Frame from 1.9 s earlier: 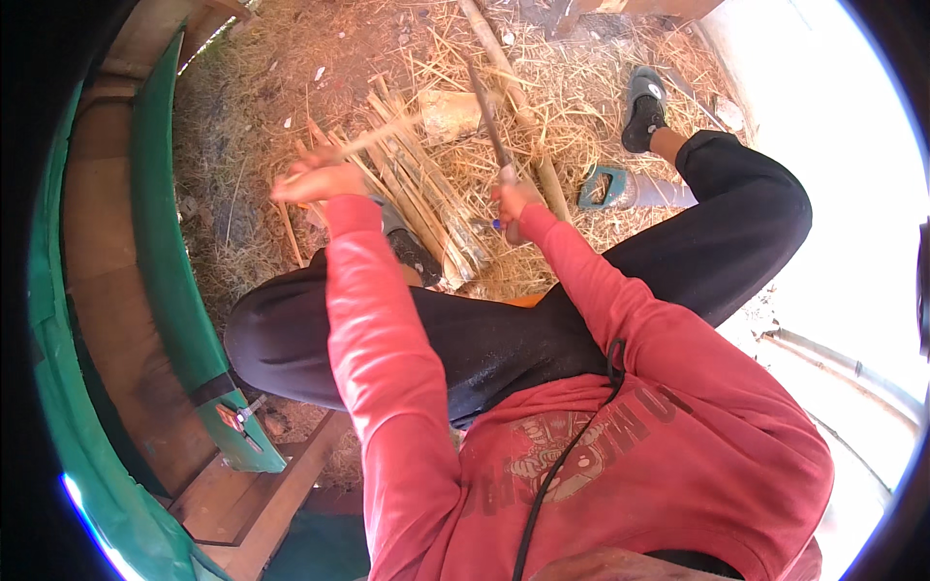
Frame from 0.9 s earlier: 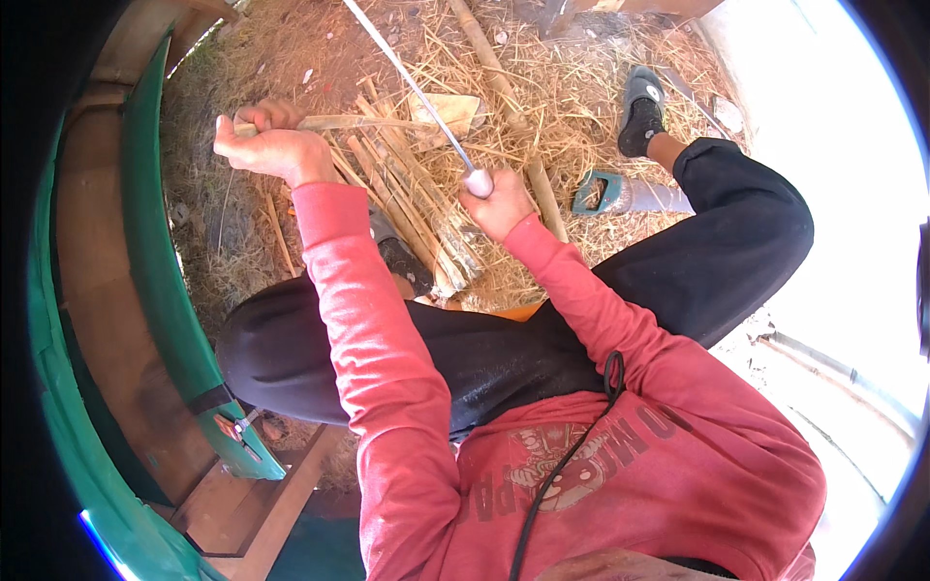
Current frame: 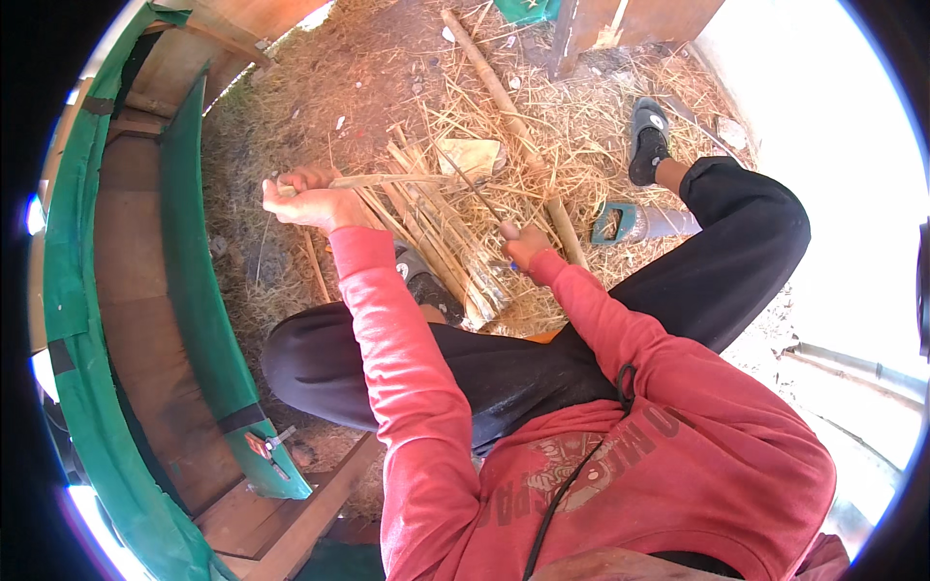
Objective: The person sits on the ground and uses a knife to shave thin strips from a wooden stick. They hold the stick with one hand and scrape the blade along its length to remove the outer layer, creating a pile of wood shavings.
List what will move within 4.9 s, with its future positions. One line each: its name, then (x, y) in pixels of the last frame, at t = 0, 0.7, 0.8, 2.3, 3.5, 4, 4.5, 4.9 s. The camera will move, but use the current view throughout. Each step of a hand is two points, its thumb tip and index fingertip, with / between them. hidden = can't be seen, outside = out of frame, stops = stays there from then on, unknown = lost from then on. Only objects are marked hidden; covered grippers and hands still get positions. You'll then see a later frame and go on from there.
machete with wooden handle: (480, 196) (490, 213) (493, 209) (453, 161) (478, 176) (491, 157) (463, 176) (491, 203)
left hand: (261, 186)/(296, 192) (246, 183)/(280, 192) (241, 188)/(275, 196) (259, 191)/(293, 192) (269, 174)/(302, 181) (267, 180)/(301, 183) (273, 173)/(308, 180) (266, 180)/(302, 187)
right hand: (501, 235)/(511, 246) (510, 250)/(517, 245) (508, 250)/(515, 242) (481, 239)/(492, 235) (495, 237)/(503, 239) (497, 228)/(508, 223) (495, 237)/(502, 239) (509, 248)/(520, 240)

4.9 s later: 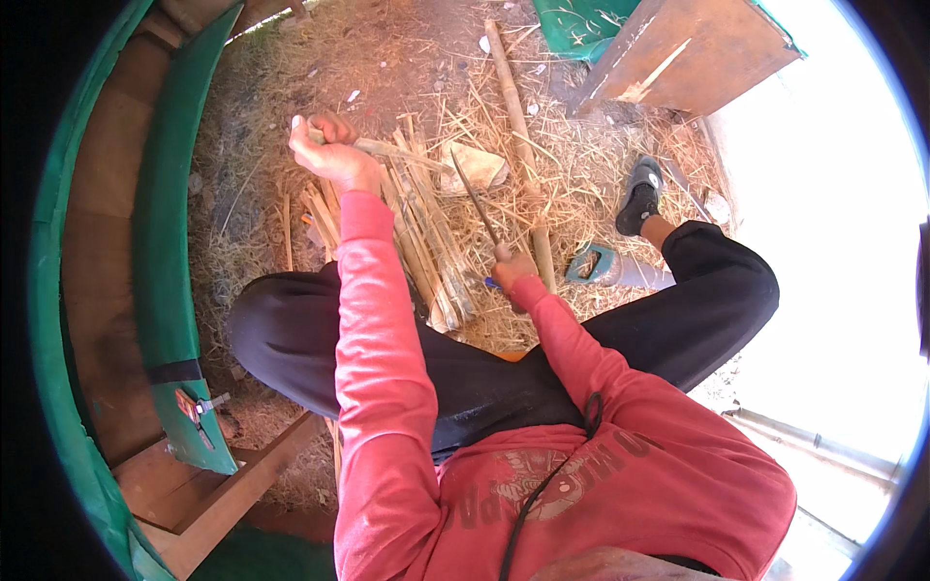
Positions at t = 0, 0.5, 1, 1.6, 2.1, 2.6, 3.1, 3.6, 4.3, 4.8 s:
split bamboo stick: (381, 148) (378, 149) (377, 147) (377, 148) (384, 142) (388, 141) (402, 133) (396, 132) (452, 113) (454, 116)
machete with wooden handle: (482, 215) (470, 188) (467, 166) (464, 188) (466, 210) (463, 209) (462, 203) (461, 222) (504, 154) (478, 215)
left hand: (290, 118)/(323, 139) (289, 121)/(320, 139) (288, 119)/(319, 139) (279, 131)/(311, 136) (290, 121)/(318, 129) (308, 105)/(337, 117) (337, 83)/(360, 113) (329, 96)/(354, 112) (371, 52)/(394, 88) (404, 43)/(415, 81)
right hand: (490, 263)/(500, 258) (484, 252)/(492, 256) (475, 243)/(480, 246) (473, 260)/(477, 259) (479, 256)/(487, 257) (479, 256)/(488, 252) (477, 250)/(483, 262) (474, 263)/(481, 259) (496, 226)/(502, 224) (490, 261)/(498, 266)

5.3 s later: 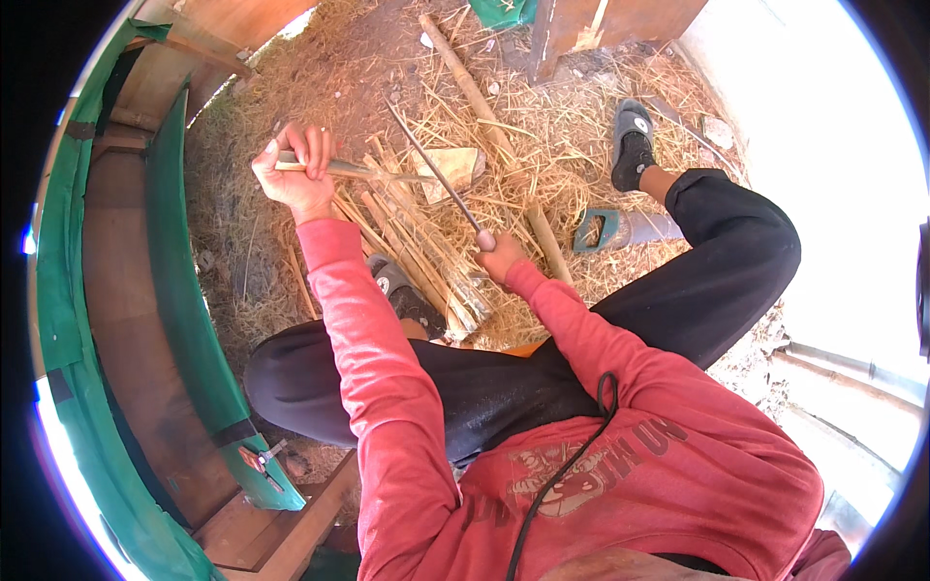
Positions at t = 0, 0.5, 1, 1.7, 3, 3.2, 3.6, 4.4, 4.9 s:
split bamboo stick: (356, 171) (358, 157) (368, 156) (374, 148) (396, 146) (382, 156) (364, 148) (371, 141) (389, 139)
machete with wooden handle: (450, 189) (469, 190) (445, 176) (463, 156) (457, 191) (457, 209) (472, 161) (479, 168) (483, 198)
left hand: (265, 145)/(297, 161) (250, 141)/(288, 149) (275, 140)/(305, 157) (282, 115)/(310, 139) (316, 83)/(341, 108) (300, 96)/(324, 119) (270, 128)/(299, 145) (282, 106)/(316, 128) (296, 86)/(336, 110)
right hand: (475, 253)/(484, 252) (473, 240)/(490, 231) (477, 213)/(477, 227) (486, 200)/(487, 221) (473, 224)/(481, 242) (478, 237)/(497, 253) (494, 196)/(496, 230) (495, 200)/(499, 233) (496, 225)/(506, 255)

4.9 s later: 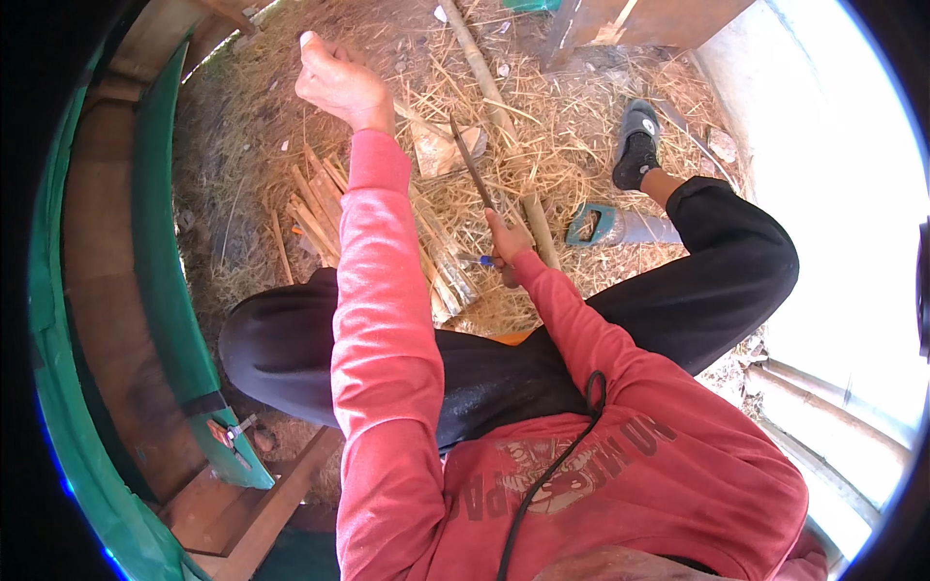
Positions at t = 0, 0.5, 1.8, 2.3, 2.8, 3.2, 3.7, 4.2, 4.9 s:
split bamboo stick: (398, 107) (384, 123) (327, 165) (316, 172) (337, 145) (350, 147) (337, 156) (330, 164) (336, 157)
machete with wooden handle: (478, 182) (467, 191) (442, 169) (463, 195) (461, 128) (453, 177) (467, 194) (446, 188) (453, 196)
left hand: (306, 41)/(346, 70) (289, 53)/(324, 82) (215, 160)/(247, 167) (210, 172)/(240, 173) (230, 133)/(272, 135) (240, 123)/(286, 128) (227, 143)/(269, 144) (219, 167)/(263, 157) (221, 154)/(264, 142)
right hand: (490, 211)/(496, 241) (481, 223)/(496, 239) (469, 217)/(483, 231) (487, 232)/(501, 250) (479, 197)/(482, 221) (478, 212)/(481, 243) (489, 231)/(500, 248) (465, 235)/(478, 240) (470, 236)/(488, 249)

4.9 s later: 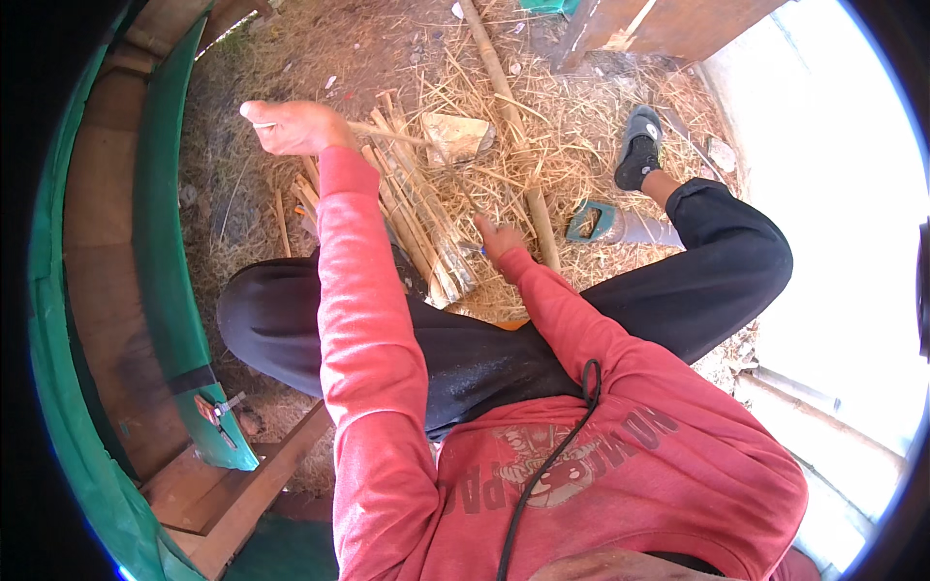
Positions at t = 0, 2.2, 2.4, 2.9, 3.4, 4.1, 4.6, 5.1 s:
split bamboo stick: (356, 128) (350, 126) (355, 120) (354, 122) (354, 125) (276, 109) outside (499, 46)
machete with wooden handle: (461, 183) (448, 177) (477, 184) (455, 187) (440, 178) (480, 188) (547, 208) (547, 208)
left hand: (245, 112)/(287, 107) (253, 103)/(286, 117) (265, 95)/(296, 112) (259, 97)/(293, 111) (254, 109)/(296, 117) (71, 171)/(102, 174) (204, 85)/(194, 80) (520, 89)/(521, 72)
right hand: (475, 223)/(490, 238) (473, 210)/(480, 228) (491, 215)/(504, 229) (471, 216)/(484, 231) (457, 214)/(466, 229) (492, 128)/(457, 138) outside (523, 4)/(498, 7)

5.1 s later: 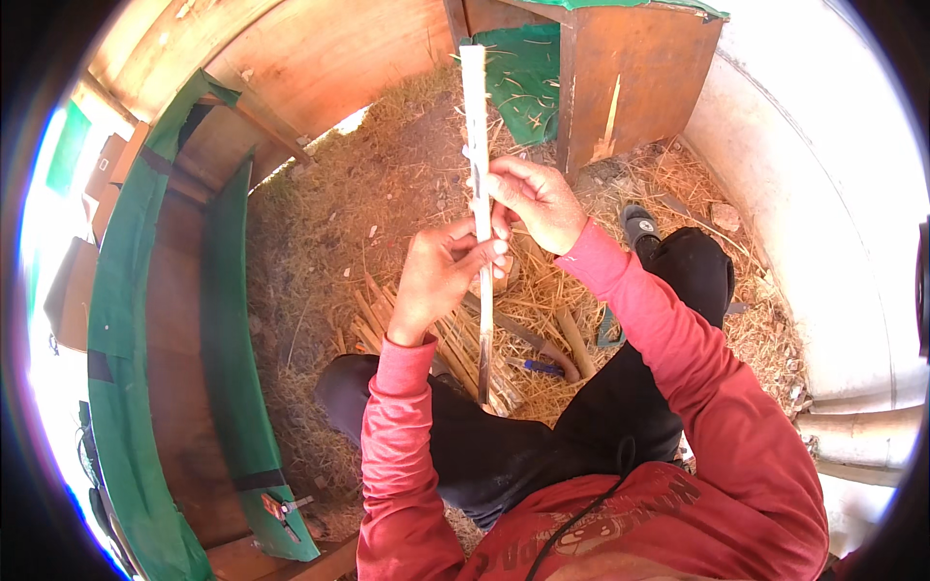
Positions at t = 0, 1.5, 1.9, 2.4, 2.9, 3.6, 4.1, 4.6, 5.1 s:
split bamboo stick: (481, 218) (424, 253) (456, 249) (485, 248) (482, 255) (469, 260) (407, 265) (435, 252) (475, 282)
left hand: (502, 248)/(504, 230) (422, 243)/(440, 253) (463, 252)/(474, 259) (491, 258)/(500, 266) (497, 264)/(482, 264) (489, 259)/(469, 280) (399, 229)/(400, 256) (420, 262)/(413, 230) (498, 306)/(455, 225)
right hand: (487, 182)/(473, 186) (661, 91)/(663, 81) (502, 214)/(502, 205) (497, 204)/(494, 218) (476, 183)/(493, 157) (575, 91)/(578, 91) (447, 315)/(452, 309) (452, 302)/(446, 297) (475, 215)/(466, 224)

